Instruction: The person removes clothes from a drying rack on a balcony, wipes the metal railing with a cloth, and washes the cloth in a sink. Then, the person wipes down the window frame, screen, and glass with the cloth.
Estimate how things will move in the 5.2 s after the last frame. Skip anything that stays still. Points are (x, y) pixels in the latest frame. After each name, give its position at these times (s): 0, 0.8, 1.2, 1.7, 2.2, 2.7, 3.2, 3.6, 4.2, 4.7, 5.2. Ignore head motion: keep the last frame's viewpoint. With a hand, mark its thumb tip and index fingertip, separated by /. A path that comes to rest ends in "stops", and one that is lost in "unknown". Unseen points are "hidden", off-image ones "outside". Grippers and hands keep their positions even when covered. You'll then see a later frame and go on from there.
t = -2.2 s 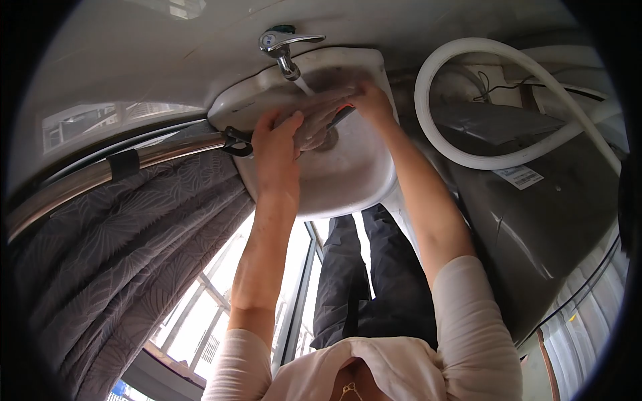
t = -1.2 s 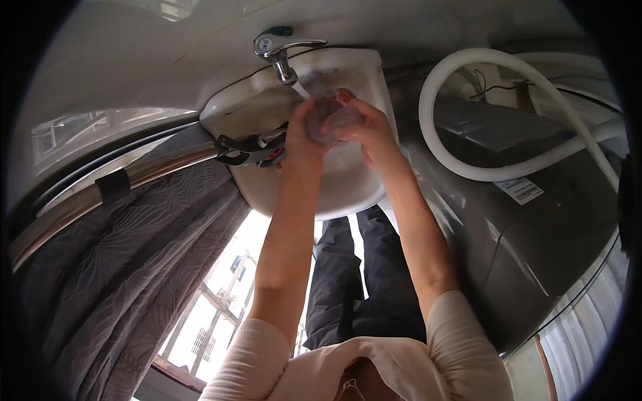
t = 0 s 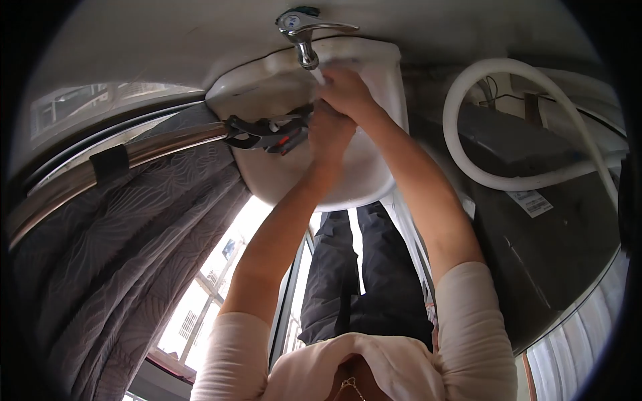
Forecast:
mauve cleaning cloth: (329, 102) (334, 103) (308, 105) (334, 94) (357, 103) (335, 106) (345, 125) (334, 109) (344, 94) (343, 159) (315, 182)
left hand: (349, 109)/(339, 107) (330, 80)/(327, 82) (287, 99)/(291, 90) (310, 90)/(332, 94) (328, 95)/(338, 86) (358, 118)/(340, 99) (348, 124)/(351, 113) (361, 114)/(345, 108) (331, 66)/(333, 72) (353, 152)/(349, 148) (352, 197)/(359, 191)
right hand: (316, 92)/(321, 83) (343, 109)/(342, 84) (324, 110)/(325, 83) (340, 100)/(334, 79) (386, 82)/(368, 71) (322, 78)/(316, 77) (336, 86)/(325, 72) (314, 87)/(318, 80) (353, 73)/(357, 65) (334, 114)/(327, 122) (297, 174)/(295, 174)

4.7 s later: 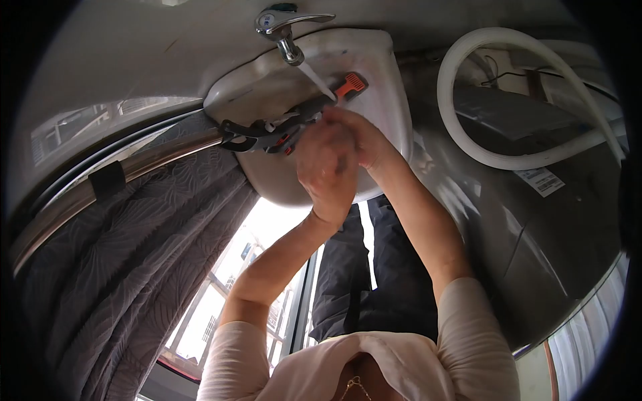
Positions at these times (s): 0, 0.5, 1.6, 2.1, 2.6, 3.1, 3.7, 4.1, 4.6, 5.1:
mauve cleaning cloth: (341, 152) (318, 178) (321, 91) (325, 137) (312, 218) (289, 304) (314, 233) (286, 307) (259, 396) outside
chrome faucet lever: (299, 18) (299, 18) (300, 16) (278, 31) stops
left hand: (350, 144)/(344, 140) (357, 191)/(363, 184) (310, 73)/(291, 66) (284, 134)/(296, 111) (259, 183)/(285, 166) (337, 325)/(330, 339) (367, 265)/(364, 260) (244, 343)/(217, 324) outside/(210, 388) outside
right hand: (328, 108)/(322, 117) (299, 172)/(298, 172) (315, 32)/(329, 7) (339, 111)/(345, 82) (328, 184)/(310, 163) (221, 272)/(215, 251) (286, 217)/(286, 211) (253, 257)/(260, 236) (249, 394)/(232, 382) outside

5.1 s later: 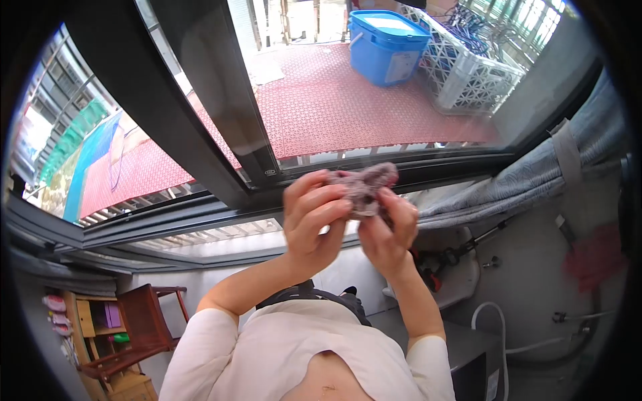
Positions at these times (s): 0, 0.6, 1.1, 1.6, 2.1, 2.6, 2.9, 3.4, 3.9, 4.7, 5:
mauve cleaning cloth: (363, 188) (465, 153) (386, 169) (551, 66) (389, 126) (226, 92) (158, 203) (102, 242) (80, 247) (43, 236) (49, 230)
left hand: (342, 206)/(347, 201) (461, 180)/(470, 167) (369, 188)/(380, 183) (543, 93)/(556, 84) (371, 147)/(383, 133) (234, 152)/(226, 137) (159, 224)/(149, 217) (101, 244)/(99, 241) (79, 252)/(78, 248) (44, 245)/(38, 244) (51, 239)/(45, 237)
right hand: (362, 211)/(367, 207) (451, 167)/(465, 159) (388, 186)/(387, 172) (522, 83)/(543, 73) (410, 134)/(405, 119) (265, 148)/(254, 116) (190, 241)/(187, 228) (109, 239)/(106, 231) (87, 244)/(83, 239) (50, 229)/(43, 226) (58, 229)/(50, 222)

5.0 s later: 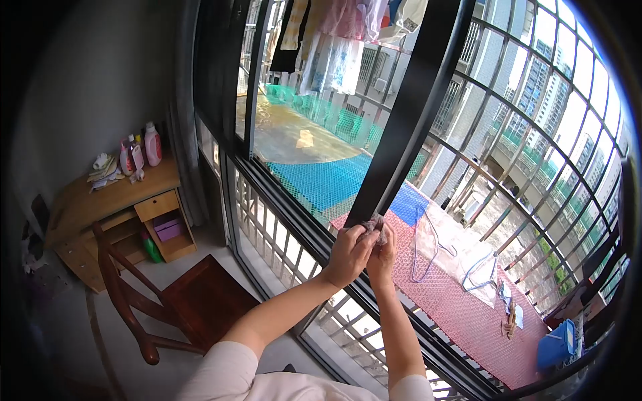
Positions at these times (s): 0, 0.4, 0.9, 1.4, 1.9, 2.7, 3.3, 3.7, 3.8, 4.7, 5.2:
mauve cleaning cloth: (375, 229) (411, 176) (379, 231) (458, 63) (380, 223) (380, 244) (263, 135) (242, 114) (245, 129) (238, 139) (245, 149)
black-framed sliding window screen: (248, 75) (248, 75) (248, 75) (248, 75) (248, 75) (241, 109) (236, 101) (242, 83) (241, 91) (241, 96) (236, 100)
left hand: (371, 243)/(376, 231) (398, 200)/(404, 181) (367, 247)/(376, 240) (451, 79)/(452, 58) (251, 174)/(244, 165) (249, 124)/(232, 116) (239, 123)/(231, 115) (243, 120)/(234, 113) (243, 122)/(233, 115) (239, 123)/(232, 115) (238, 124)/(232, 115)
right hand: (371, 239)/(379, 221) (422, 185)/(433, 169) (383, 231)/(392, 213) (469, 70)/(471, 56) (389, 209)/(412, 184) (392, 224)/(419, 215) (275, 136)/(278, 121) (248, 113)/(254, 97) (245, 126)/(252, 111) (241, 141)/(244, 137) (252, 157)/(254, 151)

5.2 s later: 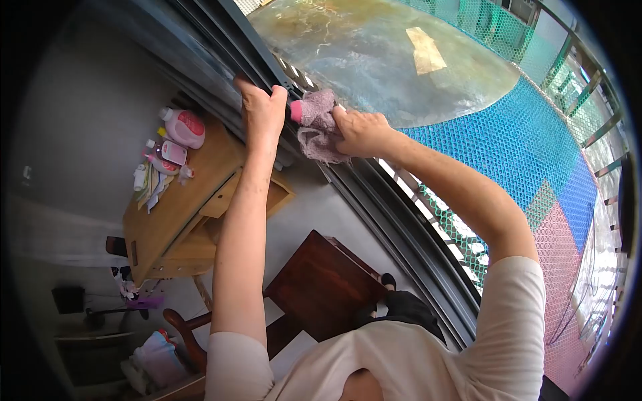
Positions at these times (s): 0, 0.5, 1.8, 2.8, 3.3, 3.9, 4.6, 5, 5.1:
mauve cleaning cloth: (319, 124) (299, 108) (401, 280) outside outside (397, 394) (295, 144) (424, 321) (435, 327)
black-framed sliding window screen: (236, 40) (237, 45) (251, 44) (483, 168) (538, 230) (555, 122) stops
left hand: (276, 84)/(251, 71) (274, 83)/(250, 71) (331, 138)/(304, 125) outside/(491, 381) outside outside/(411, 391) (317, 132)/(296, 126) (438, 348)/(442, 326) (444, 361)/(449, 334)
right hand: (341, 141)/(342, 121) (299, 98)/(301, 86) (420, 300)/(436, 289) outside/(458, 397) outside outside (449, 332)/(459, 320) (411, 380)/(410, 367) (406, 397)/(409, 390)

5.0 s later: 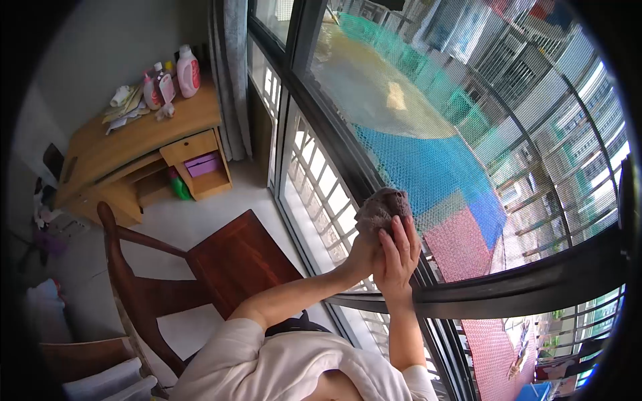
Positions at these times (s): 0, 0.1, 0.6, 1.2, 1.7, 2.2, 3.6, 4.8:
mauve cleaning cloth: (383, 213) (392, 217) (503, 200) outside (356, 163) (204, 269) (143, 318) hidden
left hand: (394, 240)/(396, 219) (400, 253)/(402, 227) (506, 246)/(531, 222) outside (368, 177)/(364, 163) (207, 270)/(198, 259) (152, 306)/(136, 309) unknown
right hand: (383, 247)/(384, 228) (385, 257)/(391, 236) (490, 253)/(519, 226) outside (350, 196)/(345, 163) (371, 239)/(371, 223) (377, 238)/(375, 219) unknown

